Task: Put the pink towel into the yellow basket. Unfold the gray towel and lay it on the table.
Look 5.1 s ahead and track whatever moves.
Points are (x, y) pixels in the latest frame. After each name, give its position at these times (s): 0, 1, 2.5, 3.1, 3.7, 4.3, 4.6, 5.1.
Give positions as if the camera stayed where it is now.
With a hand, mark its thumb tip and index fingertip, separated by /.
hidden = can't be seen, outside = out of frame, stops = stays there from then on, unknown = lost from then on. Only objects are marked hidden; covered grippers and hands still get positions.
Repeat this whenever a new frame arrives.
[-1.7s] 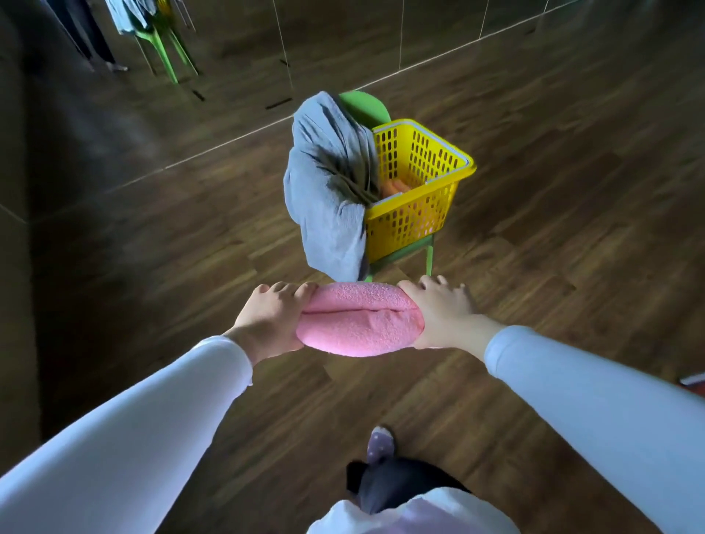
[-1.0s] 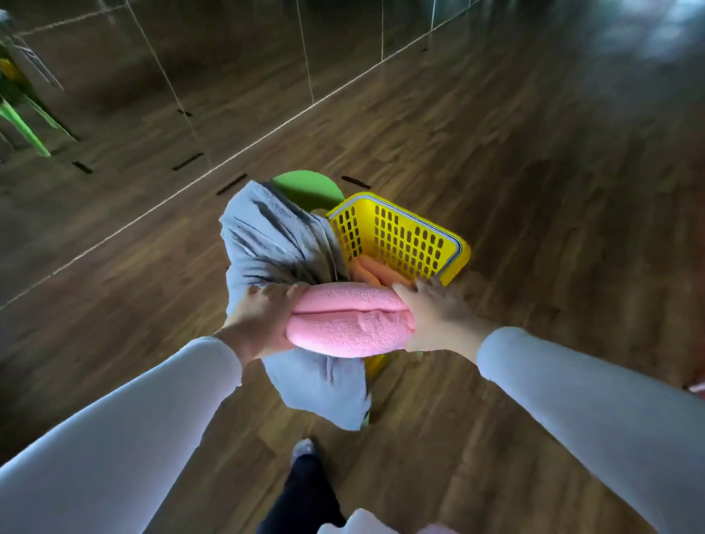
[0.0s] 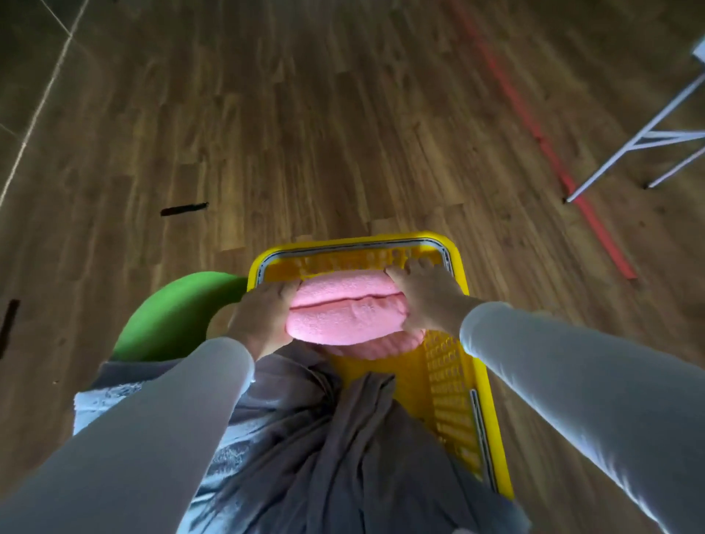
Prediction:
pink towel: (346, 307) (360, 322) (356, 293) (356, 293) (356, 293) (356, 293) hidden hidden
gray towel: (391, 468) (391, 468) (392, 457) (427, 488) outside outside outside outside
left hand: (289, 328)/(297, 284) (313, 332)/(314, 293) outside outside unknown
right hand: (408, 330)/(390, 271) (406, 333)/(399, 288) outside outside unknown

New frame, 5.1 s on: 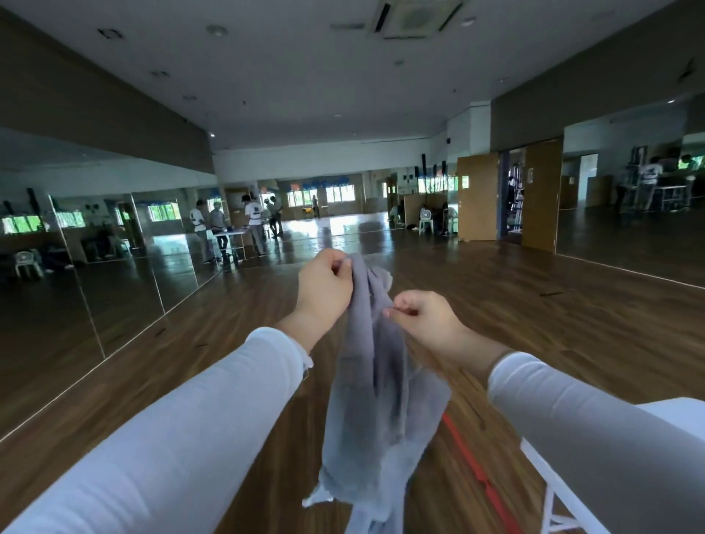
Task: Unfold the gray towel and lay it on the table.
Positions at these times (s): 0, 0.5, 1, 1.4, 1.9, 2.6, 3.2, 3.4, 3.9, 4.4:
gray towel: (377, 402) (400, 336) (396, 298) (373, 293) (367, 289) (385, 283) (388, 291) (389, 291) (403, 288) (410, 289)
left hand: (344, 257)/(347, 261) (355, 254)/(363, 254) (377, 251)/(375, 256) (362, 236)/(363, 240) (360, 232)/(361, 237) (378, 238)/(375, 240) (377, 237)/(379, 241) (381, 235)/(383, 238) (396, 252)/(392, 250) (387, 242)/(388, 247)
right hand: (387, 312)/(400, 323) (406, 244)/(411, 254) (378, 218)/(379, 227) (379, 232)/(381, 233) (369, 240)/(370, 243) (383, 224)/(391, 233) (392, 251)/(390, 245) (389, 245)/(389, 243) (397, 221)/(399, 225) (413, 223)/(413, 226)

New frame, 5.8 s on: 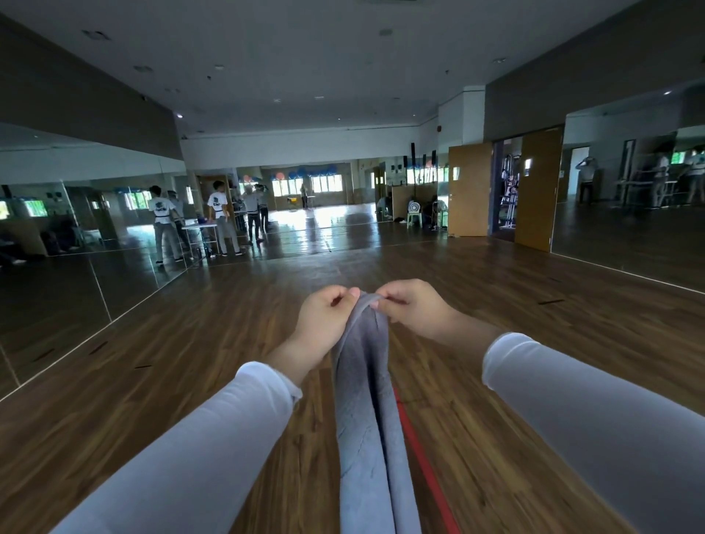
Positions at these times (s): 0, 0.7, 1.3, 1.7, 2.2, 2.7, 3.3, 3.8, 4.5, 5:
gray towel: (369, 424) (407, 401) (389, 395) (436, 373) (463, 343) (543, 341) outside outside hidden hidden
left hand: (356, 287)/(362, 302) (374, 296)/(370, 315) (311, 271)/(306, 286) (345, 239)/(343, 257) (417, 207)/(405, 227) (509, 186)/(494, 201) outside unknown
right hand: (374, 304)/(376, 312) (389, 254)/(392, 261) (448, 250)/(455, 259) (527, 238)/(517, 237) (564, 219)/(561, 223) (687, 193)/(684, 193) outside unknown

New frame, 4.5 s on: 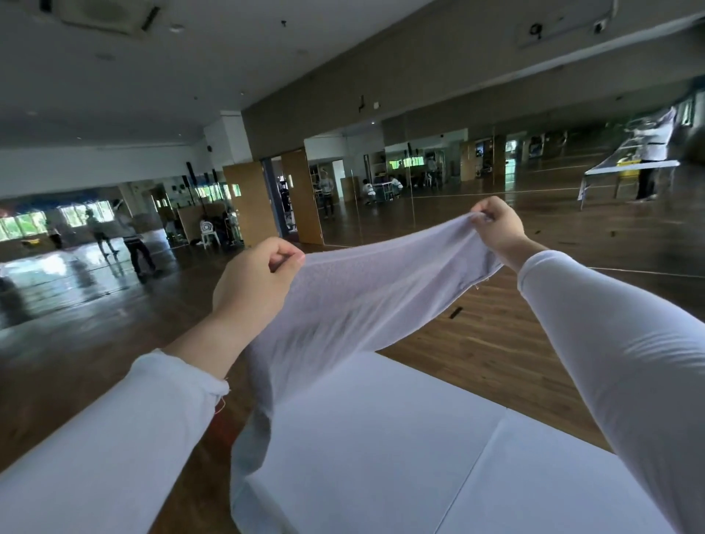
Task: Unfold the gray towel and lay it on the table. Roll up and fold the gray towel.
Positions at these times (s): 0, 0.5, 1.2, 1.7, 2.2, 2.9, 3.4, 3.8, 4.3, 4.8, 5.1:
gray towel: (352, 314) (388, 341) (446, 420) (436, 482) (466, 518) outside outside (458, 427) stops
left hand: (298, 251)/(303, 255) (442, 302)/(447, 307) outside outside outside outside outside outside outside outside outside
right hand: (475, 213)/(471, 213) (608, 250)/(609, 249) outside outside outside outside outside outside outside outside outside

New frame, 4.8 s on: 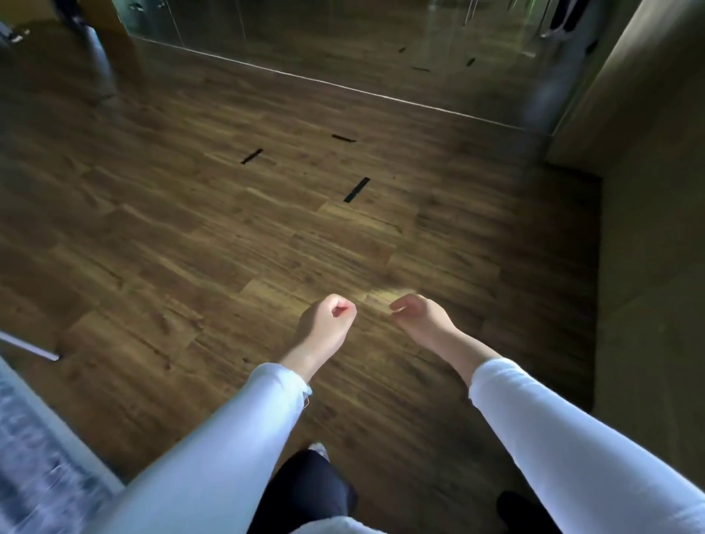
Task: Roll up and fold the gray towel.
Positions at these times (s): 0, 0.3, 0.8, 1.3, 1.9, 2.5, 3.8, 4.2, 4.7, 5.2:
left hand: (355, 308)/(354, 314) (301, 250)/(301, 253) (93, 196)/(92, 194) outside outside outside outside (31, 435)/outside (33, 433)/outside (54, 426)/(34, 468)
right hand: (395, 315)/(389, 313) (337, 252)/(332, 250) (133, 181)/(127, 181) outside outside outside outside outside outside outside

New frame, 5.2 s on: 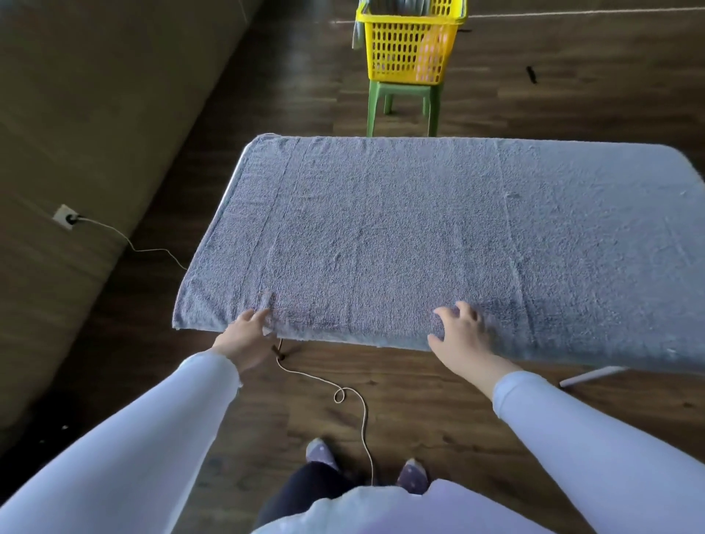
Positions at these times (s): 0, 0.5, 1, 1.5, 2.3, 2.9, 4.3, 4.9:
gray towel: (457, 244) (457, 244) (457, 244) (457, 244) (457, 244) (448, 273) (453, 261) (448, 253)
left hand: (273, 332)/(268, 307) (206, 330)/(222, 295) (184, 303)/(196, 290) (197, 227)/(212, 220) (235, 159)/(254, 164) (250, 130)/(266, 137) (242, 168)/(251, 173) (226, 205)/(233, 211)
right hand: (432, 333)/(437, 312) (295, 352)/(297, 312) (269, 326)/(269, 298) (253, 254)/(250, 251) (233, 196)/(245, 195) (214, 203)/(243, 198) (215, 235)/(219, 241) (184, 298)/(196, 298)

